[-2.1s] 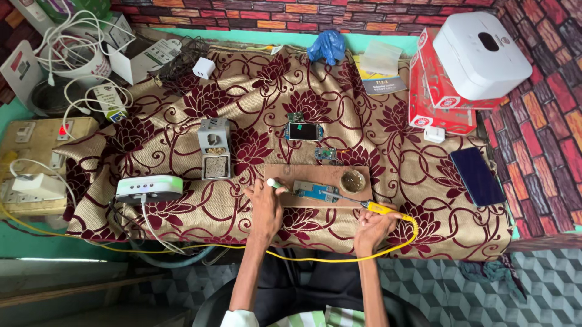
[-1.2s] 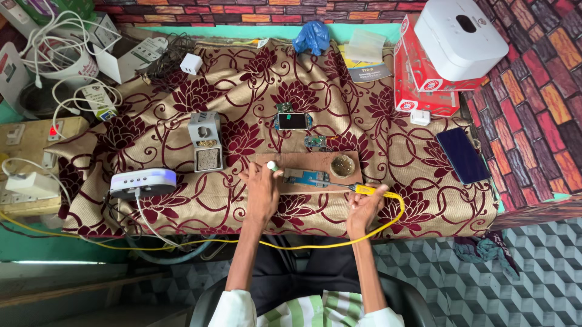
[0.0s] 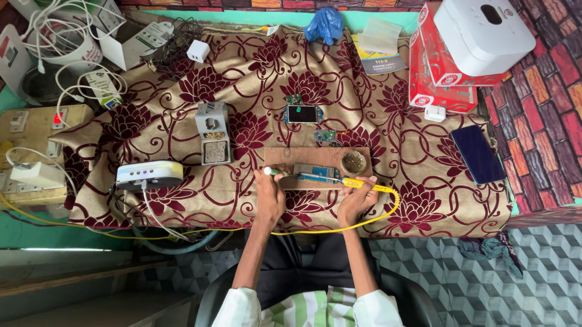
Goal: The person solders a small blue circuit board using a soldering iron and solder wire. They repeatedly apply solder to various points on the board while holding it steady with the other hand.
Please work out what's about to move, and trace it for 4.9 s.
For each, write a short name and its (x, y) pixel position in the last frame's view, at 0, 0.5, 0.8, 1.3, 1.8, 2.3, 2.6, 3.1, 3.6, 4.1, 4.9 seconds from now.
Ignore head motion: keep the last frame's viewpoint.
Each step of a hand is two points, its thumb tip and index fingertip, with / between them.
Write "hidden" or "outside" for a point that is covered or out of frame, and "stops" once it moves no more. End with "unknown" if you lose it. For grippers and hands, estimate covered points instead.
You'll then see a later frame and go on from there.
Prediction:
yellow soldering iron: (353, 183) (352, 183) (351, 182) (352, 184) (357, 186) (365, 186) (369, 188) (389, 192) (363, 187) (349, 190) (385, 191)
green screwdriver with white cap: (275, 173) (273, 173) (271, 174) (281, 179) (275, 194) (274, 188) (279, 180) (279, 182) (263, 170) (264, 167) (257, 165)
left hand: (272, 183)/(280, 173) (270, 185)/(278, 172) (269, 180)/(278, 172) (266, 180)/(279, 174) (265, 198)/(278, 184) (270, 190)/(280, 184) (271, 187)/(282, 177) (265, 191)/(276, 178) (259, 167)/(267, 165) (262, 167)/(267, 166) (256, 164)/(261, 164)
right hand: (374, 179)/(357, 180) (373, 178)/(356, 181) (371, 178)/(355, 178) (373, 181)/(356, 183) (379, 183)/(362, 183) (387, 186)/(371, 183) (391, 186)/(373, 184) (405, 207)/(399, 192) (376, 198)/(367, 186) (368, 188)/(355, 187) (402, 194)/(390, 195)

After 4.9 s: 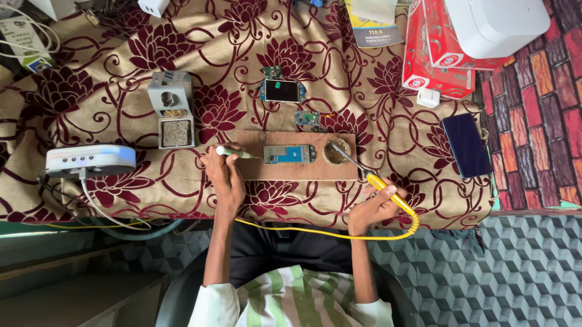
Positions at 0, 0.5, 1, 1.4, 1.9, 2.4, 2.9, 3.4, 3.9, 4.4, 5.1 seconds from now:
yellow soldering iron: (375, 182) (373, 182) (371, 186) (337, 179) (341, 178) (335, 180) (334, 177) (339, 173) (338, 173) (340, 174) (334, 174)
green screwdriver with white cap: (233, 152) (232, 151) (232, 155) (232, 156) (236, 154) (237, 155) (241, 150) (243, 154) (240, 154) (248, 151) (243, 153)
left hand: (231, 151)/(237, 150) (228, 151)/(234, 147) (230, 154)/(237, 155) (227, 154)/(236, 152) (231, 152)/(239, 152) (232, 152)/(244, 151) (238, 148)/(249, 151) (239, 153)/(244, 145) (234, 153)/(249, 154) (244, 150)/(255, 148) (241, 153)/(249, 155)
right hand: (394, 188)/(379, 185) (391, 188)/(377, 184) (398, 192)/(374, 188) (359, 179)/(343, 177) (367, 179)/(347, 176) (362, 180)/(342, 177) (358, 178)/(339, 175) (363, 175)/(344, 171) (362, 173)/(343, 170) (364, 174)/(345, 171) (355, 173)/(338, 171)

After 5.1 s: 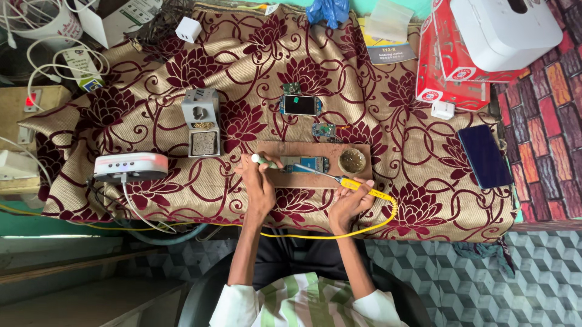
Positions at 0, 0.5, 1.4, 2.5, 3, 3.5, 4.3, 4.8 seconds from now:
yellow soldering iron: (350, 184) (345, 185) (344, 184) (343, 183) (342, 184) (341, 185) (331, 179) (350, 180)
right hand: (371, 183)/(355, 181) (368, 183)/(350, 183) (365, 181)/(349, 179) (364, 180)/(348, 181) (361, 180)/(348, 181) (360, 180)/(349, 183) (345, 171)/(337, 178) (375, 176)/(358, 177)

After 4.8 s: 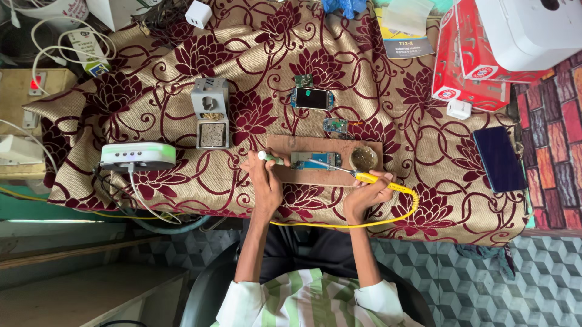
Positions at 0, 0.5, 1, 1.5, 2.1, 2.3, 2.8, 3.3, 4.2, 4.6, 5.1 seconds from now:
yellow soldering iron: (365, 178) (357, 180) (355, 179) (356, 179) (356, 181) (358, 183) (368, 184) (421, 196) (412, 211) (414, 213) (419, 222)
green screwdriver with white cap: (271, 158) (271, 160) (270, 160) (271, 160) (270, 161) (272, 159) (271, 161) (271, 160) (273, 160) (271, 155) (296, 159)
left hand: (271, 160)/(276, 159) (270, 158)/(276, 163) (271, 158)/(277, 161) (271, 159)/(276, 162) (270, 159)/(276, 162) (273, 159)/(277, 162) (271, 160)/(277, 163) (270, 160)/(275, 161) (269, 162)/(278, 158) (270, 166)/(272, 157) (291, 160)/(295, 156)
right hand: (391, 176)/(373, 175) (379, 177)/(365, 175) (379, 176)/(363, 175) (380, 176)/(363, 176) (380, 179)/(364, 179) (383, 180)/(366, 180) (396, 185)/(376, 184) (434, 214)/(431, 197) (434, 226)/(427, 210) (431, 229)/(426, 212) (437, 238)/(429, 220)

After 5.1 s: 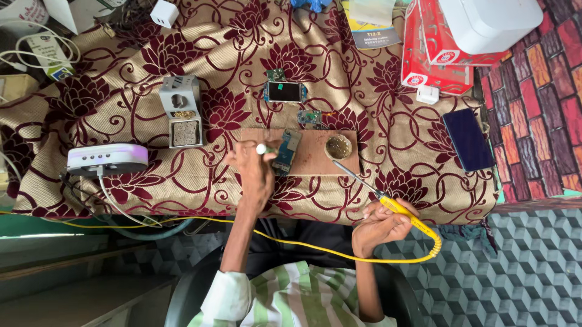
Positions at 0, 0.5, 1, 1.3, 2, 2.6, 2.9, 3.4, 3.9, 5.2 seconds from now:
yellow soldering iron: (389, 203) (376, 199) (384, 202) (385, 199) (388, 197) (387, 200) (388, 201) (388, 202) (385, 204) (362, 176)
green screwdriver with white cap: (269, 150) (268, 166) (286, 135) (272, 148) (274, 123) (276, 121) (265, 134) (263, 146) (280, 141) (275, 151)
long blue circuit board: (286, 152) (295, 149) (296, 149) (294, 147) (296, 146) (299, 148) (295, 146) (291, 153) (288, 158) (287, 157)
left hand: (265, 152)/(268, 148) (269, 169)/(267, 167) (275, 140)/(278, 135) (264, 162)/(272, 146) (264, 134)/(269, 127) (270, 134)/(274, 128) (263, 145)/(269, 135) (259, 156)/(265, 151) (272, 144)/(285, 140) (277, 154)/(281, 153)
right hand: (406, 217)/(399, 201) (398, 209)/(384, 197) (407, 210)/(392, 200) (408, 210)/(393, 198) (412, 205)/(395, 195) (409, 208)/(395, 197) (412, 212)/(395, 198) (416, 213)/(395, 200) (415, 212)/(392, 200) (386, 180)/(370, 173)

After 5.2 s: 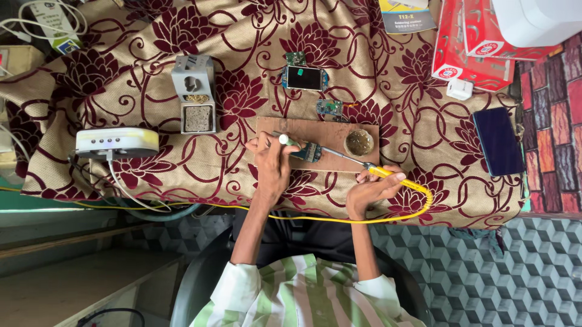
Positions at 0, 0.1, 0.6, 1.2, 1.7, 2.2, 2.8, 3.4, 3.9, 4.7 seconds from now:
yellow soldering iron: (378, 172) (377, 172) (375, 170) (353, 146) (356, 148) (361, 144) (383, 159) (426, 176) (409, 170) (393, 182)
right hand: (404, 177)/(386, 169) (403, 177)/(384, 170) (401, 171)/(382, 169) (355, 145)/(354, 142) (353, 138)/(356, 145) (351, 142)/(358, 139) (397, 155)/(391, 153) (448, 180)/(431, 175) (423, 168)/(414, 167) (414, 182)/(398, 180)

